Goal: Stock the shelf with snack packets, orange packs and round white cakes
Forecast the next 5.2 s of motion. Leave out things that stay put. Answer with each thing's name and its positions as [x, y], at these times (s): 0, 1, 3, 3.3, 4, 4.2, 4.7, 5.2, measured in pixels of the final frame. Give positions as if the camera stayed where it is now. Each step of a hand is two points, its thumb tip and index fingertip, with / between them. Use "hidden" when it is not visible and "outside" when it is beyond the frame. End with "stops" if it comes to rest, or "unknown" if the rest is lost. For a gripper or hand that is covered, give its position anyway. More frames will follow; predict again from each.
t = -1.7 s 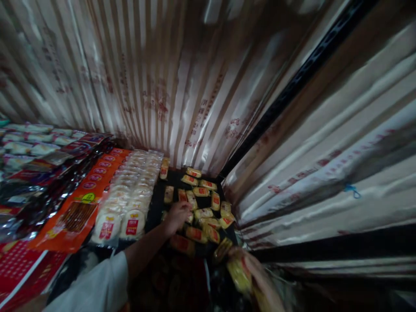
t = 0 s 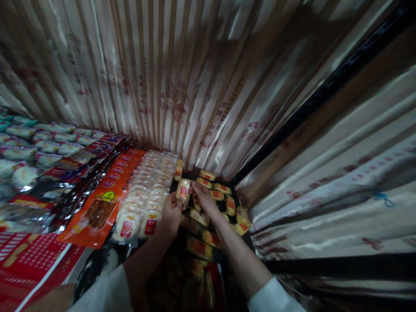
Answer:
yellow snack packet with red label: [183, 191] [184, 177] [179, 175] stops
yellow snack packet with red label: [186, 196] [186, 196] [184, 200] [187, 191] [178, 187] stops
left hand: [182, 196]/[180, 194] [177, 184]/[176, 171] [180, 204]/[184, 196] [182, 196]/[184, 187] [181, 205]/[182, 192] [180, 203]/[182, 189] [181, 199]/[182, 185] [182, 200]/[184, 188]
right hand: [191, 185]/[186, 187] [184, 179]/[185, 174] [186, 196]/[181, 197] [183, 194]/[181, 190] [182, 184]/[178, 181] [181, 182]/[177, 178] [181, 181]/[181, 172] [209, 176]/[206, 170]

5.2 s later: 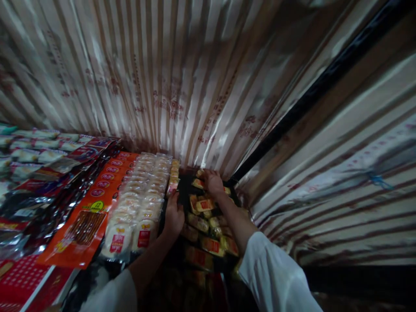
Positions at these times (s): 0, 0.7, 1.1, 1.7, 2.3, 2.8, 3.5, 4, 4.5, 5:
yellow snack packet with red label: [202, 174] [194, 177] [173, 191] [172, 194] [171, 195] [171, 195] [171, 195] hidden hidden hidden
yellow snack packet with red label: [205, 205] [205, 205] [205, 205] [205, 205] [196, 216] [202, 224] [172, 232] [171, 209] [168, 204] [168, 201]
left hand: [178, 205]/[180, 192] [181, 213]/[183, 198] [177, 223]/[178, 201] [175, 220]/[176, 199] [176, 219]/[177, 202] [181, 222]/[180, 210] [174, 222]/[171, 219] [173, 233]/[172, 216] [174, 227]/[175, 208] [172, 225]/[175, 206]
right hand: [207, 176]/[203, 170] [196, 176]/[197, 176] [175, 196]/[176, 195] [175, 196]/[176, 193] [201, 205]/[193, 196] [206, 211]/[197, 203] [180, 211]/[181, 201] [177, 202]/[176, 192] [175, 202]/[175, 190] [174, 200]/[171, 189]

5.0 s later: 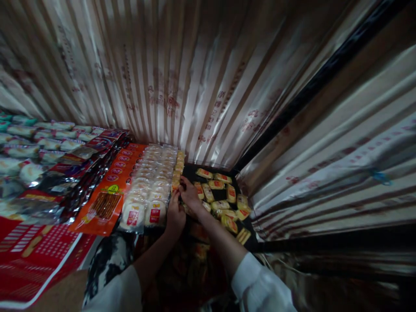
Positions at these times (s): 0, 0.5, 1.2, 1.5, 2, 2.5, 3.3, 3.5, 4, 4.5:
yellow snack packet with red label: [188, 210] [190, 211] [184, 204] [183, 205] [181, 202] [175, 192] stops
yellow snack packet with red label: [205, 206] [205, 206] [205, 206] [205, 206] [205, 206] [205, 206] [205, 206] [197, 209] [192, 210] [181, 217]
left hand: [179, 206]/[181, 191] [181, 220]/[184, 205] [178, 228]/[181, 212] [180, 225]/[179, 207] [178, 228]/[178, 209] [178, 221]/[175, 200] [179, 221]/[182, 207] [182, 225]/[186, 211] [181, 221]/[183, 207] [178, 228]/[177, 208]
right hand: [180, 186]/[178, 176] [191, 207]/[189, 201] [187, 210]/[185, 204] [185, 207]/[181, 203] [181, 205]/[181, 200] [178, 197]/[178, 189] [198, 203]/[198, 199] [200, 211]/[200, 202] [192, 206]/[190, 201] [179, 209]/[180, 207]

